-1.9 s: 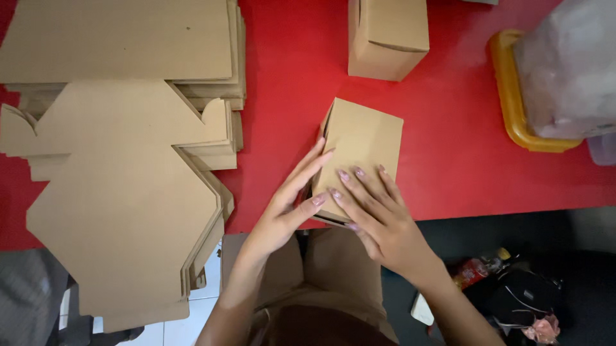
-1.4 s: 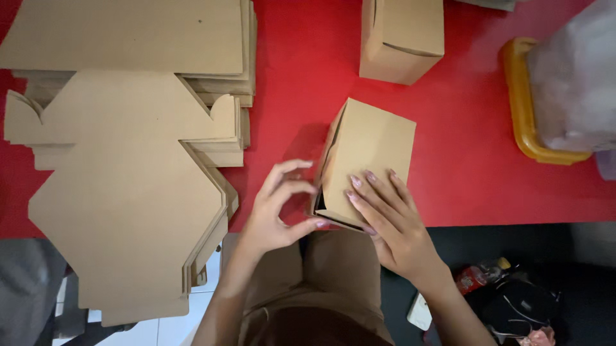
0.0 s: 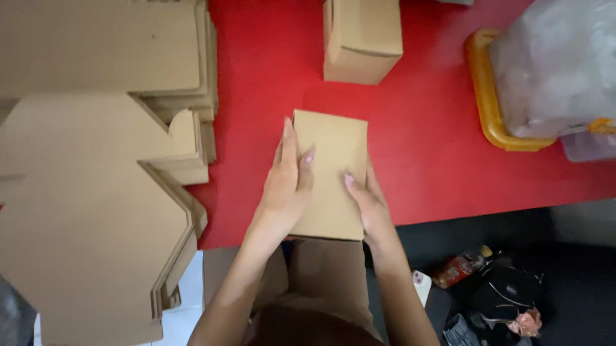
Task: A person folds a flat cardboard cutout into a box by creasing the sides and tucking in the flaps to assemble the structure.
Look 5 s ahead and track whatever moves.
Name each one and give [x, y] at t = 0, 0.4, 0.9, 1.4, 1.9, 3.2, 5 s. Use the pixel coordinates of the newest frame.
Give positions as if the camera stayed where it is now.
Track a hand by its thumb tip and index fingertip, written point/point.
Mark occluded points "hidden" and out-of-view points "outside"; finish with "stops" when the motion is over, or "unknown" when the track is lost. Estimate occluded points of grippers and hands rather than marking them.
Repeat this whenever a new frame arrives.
folded brown cardboard box: [329, 175] [312, 171] [355, 171] [480, 40] [484, 41] hidden hidden
folded brown cardboard box: [362, 38] [362, 38] [362, 38] [365, 21] [415, 55] [424, 25] hidden
die-cut cardboard box cutout: [82, 135] [82, 135] [82, 135] [82, 135] [82, 135] [86, 135] outside
left hand: [307, 160]/[288, 122] [282, 138]/[275, 118] [336, 148]/[311, 105] [365, 12]/outside [415, 58]/[379, 29] [78, 282]/[11, 273] outside
right hand: [344, 175]/[359, 148] [384, 146]/[376, 125] [387, 170]/[385, 130] [525, 12]/[508, 18] [480, 57]/[492, 38] [181, 163]/[180, 129] outside

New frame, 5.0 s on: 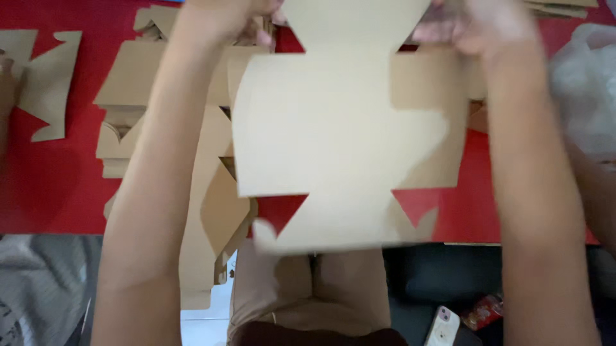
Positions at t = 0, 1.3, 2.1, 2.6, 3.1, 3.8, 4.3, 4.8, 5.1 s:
die-cut cardboard box cutout: [351, 38] [344, 113] [348, 118] [345, 120] [342, 126] [349, 126] [354, 129] [369, 130] [360, 132]
left hand: [277, 5]/[280, 12] [316, 174]/[322, 160] [347, 183]/[337, 156] [366, 182]/[352, 165] [363, 215]/[359, 175] [389, 231]/[371, 175] [305, 195]/[278, 171] [324, 161]/[333, 153] [393, 186]/[374, 148]
right hand: outside [357, 214]/[367, 209] [349, 175]/[352, 150] [425, 156]/[429, 159] [394, 176]/[418, 169] [377, 152]/[374, 131] [346, 171]/[359, 143] [374, 177]/[381, 150] [360, 181]/[364, 153]

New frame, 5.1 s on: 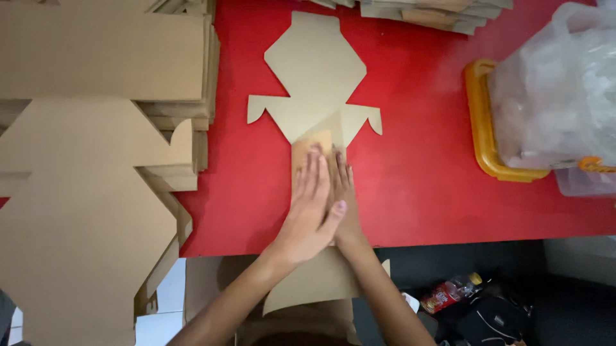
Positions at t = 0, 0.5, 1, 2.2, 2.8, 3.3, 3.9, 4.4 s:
die-cut cardboard box cutout: [316, 128] [313, 127] [308, 115] [279, 152] [292, 157] [286, 154] [284, 153] [287, 147]
left hand: [345, 202]/[326, 155] [348, 200]/[338, 161] [238, 242]/[233, 265] [270, 309]/[233, 271] [269, 317]/[251, 278] outside/[248, 282] [257, 285]/[282, 290] [256, 279]/[254, 307]
right hand: [314, 186]/[319, 154] [353, 178]/[359, 151] [374, 268]/[370, 276] [329, 304]/[339, 273] [355, 284]/[312, 277] [326, 272]/[309, 285] [312, 278]/[302, 299] [311, 274]/[293, 272]

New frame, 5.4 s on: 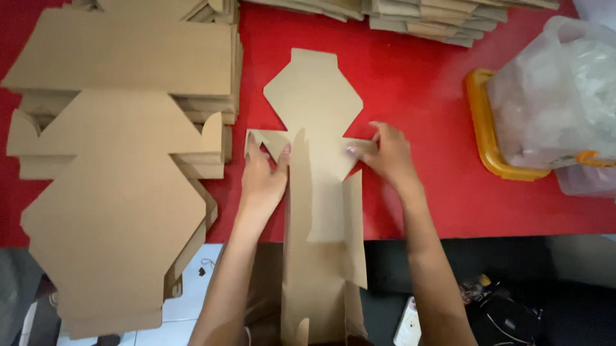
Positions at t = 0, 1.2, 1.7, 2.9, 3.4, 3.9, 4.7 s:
die-cut cardboard box cutout: [316, 161] [320, 141] [325, 140] [320, 145] [317, 149] [323, 142] [324, 173]
left hand: [289, 147]/[252, 133] [291, 150]/[294, 107] [329, 154]/[319, 121] [290, 104]/[273, 106] [286, 99]/[251, 93] [298, 112]/[285, 78] [278, 146]/[308, 134]
right hand: [352, 154]/[371, 125] [377, 102]/[363, 108] [374, 112]/[348, 83] [365, 83]/[365, 82] [317, 72]/[334, 69] [365, 118]/[376, 104] [368, 189]/[356, 181]

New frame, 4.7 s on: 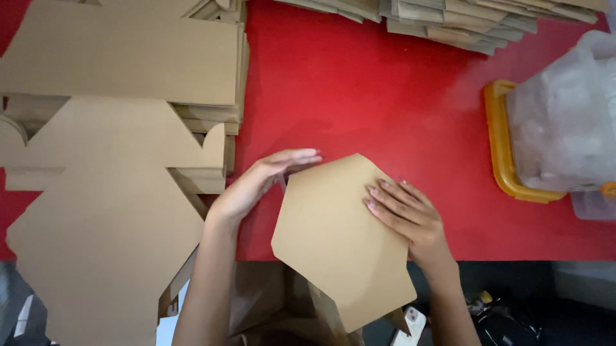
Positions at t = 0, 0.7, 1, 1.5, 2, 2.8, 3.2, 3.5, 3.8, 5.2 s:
die-cut cardboard box cutout: [332, 197] [341, 180] [341, 162] [337, 232] [336, 225] [347, 252] [347, 239] [343, 206] [335, 181] [324, 219]
left hand: [284, 167]/[316, 151] [316, 162]/[323, 157] [239, 110]/[342, 122] [319, 215]/[317, 210] [299, 212]/[323, 192] [308, 234]/[331, 245] [330, 207]/[327, 207] [334, 164]/[324, 168] [331, 133]/[301, 139] [322, 131]/[321, 93]
right hand: [378, 218]/[365, 207] [411, 114]/[409, 113] [437, 49]/[499, 84] [460, 152]/[477, 137] [420, 227]/[390, 204] [356, 256]/[375, 247] [341, 219]/[373, 222] [391, 183]/[376, 155] [409, 235]/[402, 170] [420, 151]/[421, 108]

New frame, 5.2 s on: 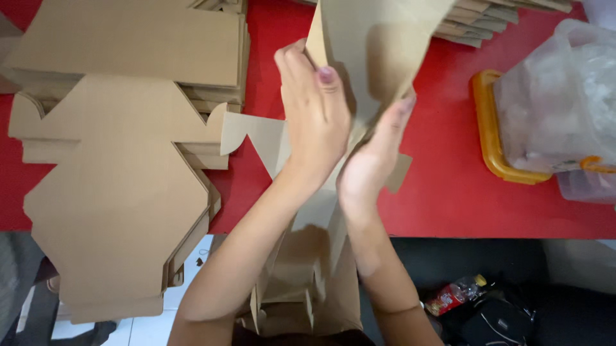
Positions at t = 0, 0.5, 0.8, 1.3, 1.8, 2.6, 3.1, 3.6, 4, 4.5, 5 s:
die-cut cardboard box cutout: [322, 173] [302, 184] [307, 193] [316, 195] [320, 179] [318, 198] [334, 157] [346, 125] [355, 104] [361, 104] [363, 106]
left hand: [319, 75]/[317, 59] [321, 96]/[330, 88] [358, 143]/[320, 104] [374, 109]/[330, 101] [339, 37]/[342, 47] [320, 70]/[365, 70] [306, 54]/[288, 30] [273, 196]/[280, 165] [291, 179]/[305, 146] [376, 150]/[385, 158] [393, 164]/[382, 168]
right hand: [405, 105]/[407, 76] [443, 119]/[385, 93] [433, 120]/[411, 81] [434, 97]/[408, 104] [383, 98]/[409, 62] [420, 118]/[396, 83] unknown

